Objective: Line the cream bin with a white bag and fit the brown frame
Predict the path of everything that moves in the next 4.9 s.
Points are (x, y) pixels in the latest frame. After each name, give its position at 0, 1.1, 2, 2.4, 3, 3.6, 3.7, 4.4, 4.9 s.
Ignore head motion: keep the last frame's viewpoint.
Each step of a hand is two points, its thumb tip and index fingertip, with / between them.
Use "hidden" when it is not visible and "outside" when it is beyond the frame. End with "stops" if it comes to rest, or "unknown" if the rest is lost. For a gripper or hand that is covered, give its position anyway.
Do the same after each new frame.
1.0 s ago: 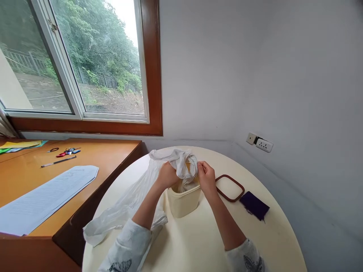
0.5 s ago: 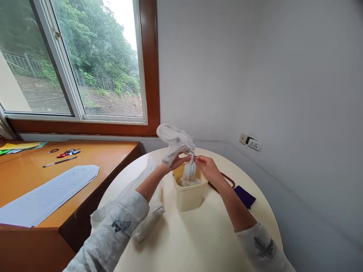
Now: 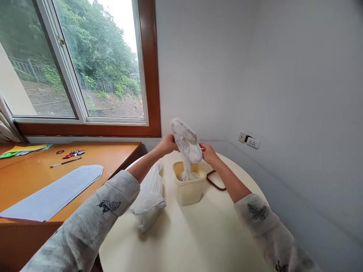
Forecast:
white plastic bag: (187, 147) (189, 138) (179, 145) (191, 161) (179, 169) (180, 167) (181, 172) (196, 178) (193, 169)
left hand: (182, 148)/(184, 145) (172, 125)/(174, 126) (187, 175)/(193, 164) (172, 127)/(170, 116) (169, 137)/(170, 140) (149, 159)/(150, 163) (152, 176)/(153, 180) (184, 164)/(182, 165) (175, 150)/(172, 152)

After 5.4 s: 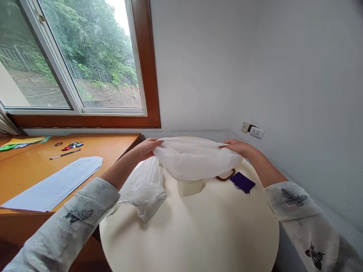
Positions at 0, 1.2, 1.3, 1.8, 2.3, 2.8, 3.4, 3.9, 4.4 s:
cream plastic bin: (191, 185) (191, 185) (191, 185) (191, 185) (191, 185) (191, 185) (187, 174) (190, 176) (190, 176)
white plastic bag: (195, 159) (193, 178) (192, 178) (193, 180) (189, 188) (192, 189) (193, 194) (195, 198) (196, 199)
left hand: (168, 143)/(167, 145) (176, 158)/(177, 157) (175, 156)/(175, 154) (184, 158)/(185, 154) (182, 149)/(176, 152) (183, 145)/(179, 141) (188, 184)/(169, 158) (189, 194)/(182, 172) (189, 197)/(182, 172)
right hand: (219, 150)/(219, 146) (200, 153)/(198, 147) (201, 158)/(198, 151) (205, 172)/(204, 174) (201, 198)/(201, 207) (212, 163)/(216, 175) (207, 162)/(210, 171) (200, 177)/(200, 173) unknown

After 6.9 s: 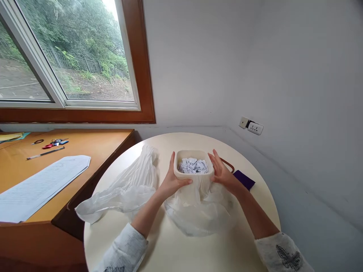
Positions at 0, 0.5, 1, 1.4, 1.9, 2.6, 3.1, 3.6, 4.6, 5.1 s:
cream plastic bin: (193, 177) (195, 173) (194, 176) (195, 178) (194, 179) (186, 183) (184, 179) stops
white plastic bag: (197, 202) (199, 202) (201, 206) (203, 208) (202, 209) (195, 202) (194, 199) stops
left hand: (192, 180)/(173, 152) (196, 187)/(183, 159) (196, 190)/(175, 161) (185, 187)/(165, 165) (177, 181)/(170, 165) (177, 185)/(165, 173) (171, 185)/(163, 173) (172, 186)/(173, 174) (171, 188)/(174, 179) (171, 189)/(175, 178)
right hand: (212, 176)/(215, 150) (197, 187)/(197, 162) (200, 195)/(195, 172) (206, 191)/(202, 173) (216, 172)/(215, 166) (205, 177)/(203, 166) (193, 160)/(184, 157) (180, 174)/(178, 177) (175, 173)/(184, 182) (179, 176)/(184, 181)

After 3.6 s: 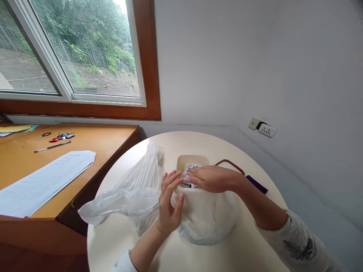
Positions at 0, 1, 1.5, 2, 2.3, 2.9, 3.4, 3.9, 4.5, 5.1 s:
brown rim frame: (230, 169) (230, 169) (230, 169) (230, 169) (228, 172) (229, 163) (196, 146) (196, 164) (196, 171) (196, 169)
left hand: (182, 194)/(184, 180) (181, 196)/(185, 186) (181, 197)/(186, 186) (183, 194)/(185, 184) (187, 192)/(186, 184) (186, 190)/(186, 182) (189, 192)/(173, 168) (188, 190)/(168, 168) (188, 191)/(171, 169) (188, 191)/(173, 169)
right hand: (191, 181)/(188, 183) (185, 179)/(194, 188) (190, 182)/(193, 187) (210, 147)/(203, 155) (233, 173)/(230, 173) (237, 169)/(233, 171) (220, 161)/(213, 162) (219, 174)/(213, 181) (219, 183)/(216, 191) (211, 173)/(200, 164)

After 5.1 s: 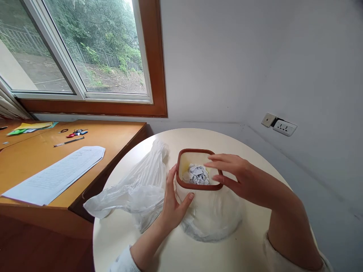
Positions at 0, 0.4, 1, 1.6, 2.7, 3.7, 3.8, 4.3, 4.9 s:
cream plastic bin: (199, 187) (198, 186) (199, 186) (199, 186) (199, 187) (200, 186) (199, 185) (197, 182) (184, 157)
white plastic bag: (210, 212) (210, 212) (210, 212) (210, 212) (210, 212) (209, 212) (208, 211) (200, 207) (189, 168)
brown rim frame: (199, 169) (198, 169) (199, 169) (199, 170) (199, 171) (200, 171) (199, 170) (198, 168) (185, 145)
left hand: (191, 192)/(175, 168) (190, 195)/(178, 173) (189, 193)/(180, 173) (188, 192)/(181, 174) (187, 191)/(181, 175) (187, 191)/(181, 175) (186, 191)/(180, 174) (188, 192)/(177, 171) (184, 186)/(172, 167)
right hand: (215, 176)/(203, 165) (201, 167)/(200, 148) (201, 166)/(202, 150) unknown

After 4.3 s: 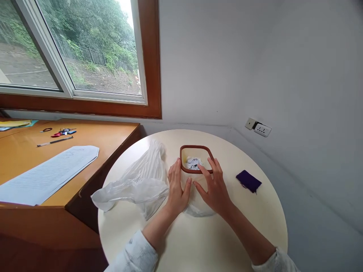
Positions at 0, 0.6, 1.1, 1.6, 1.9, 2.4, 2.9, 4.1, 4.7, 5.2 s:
cream plastic bin: (196, 172) (184, 152) (179, 146) stops
white plastic bag: (199, 193) (187, 162) (180, 155) stops
brown rim frame: (197, 159) (184, 142) (179, 134) stops
purple cloth: (248, 181) (248, 181) (248, 181) (248, 181) (244, 178) (187, 179) (178, 174) (181, 175) stops
left hand: (189, 178)/(181, 161) (185, 175)/(175, 159) (184, 175)/(177, 161) (195, 190)/(197, 181) (195, 189)/(199, 184) (190, 181)/(195, 178) (187, 178)/(192, 176) (202, 214)/(201, 190) (201, 213)/(200, 189) unknown
right hand: (198, 182)/(198, 166) (185, 159)/(184, 148) (180, 150)/(179, 139) (226, 169)/(228, 157) (232, 182)/(237, 174) (184, 200)/(176, 184) unknown

